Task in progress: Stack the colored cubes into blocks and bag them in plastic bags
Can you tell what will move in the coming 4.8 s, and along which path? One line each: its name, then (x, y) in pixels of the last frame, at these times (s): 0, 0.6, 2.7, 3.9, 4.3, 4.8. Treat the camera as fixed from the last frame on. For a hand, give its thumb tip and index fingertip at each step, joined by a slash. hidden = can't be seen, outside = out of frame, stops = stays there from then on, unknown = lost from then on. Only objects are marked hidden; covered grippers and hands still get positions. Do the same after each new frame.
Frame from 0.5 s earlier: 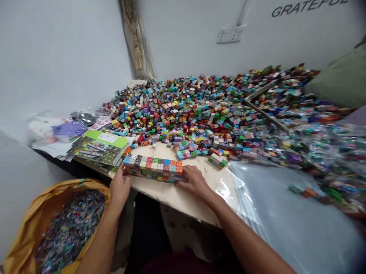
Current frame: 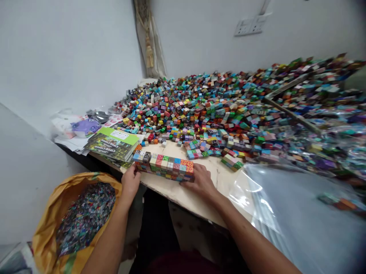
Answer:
block of stacked colored cubes: (164, 166) (169, 165) (201, 166) (200, 166) (201, 167) (198, 169)
left hand: (138, 171)/(139, 165) (141, 169)/(143, 163) (168, 173)/(170, 164) (174, 174)/(174, 161) (171, 172)/(168, 159) (211, 199)/(211, 189)

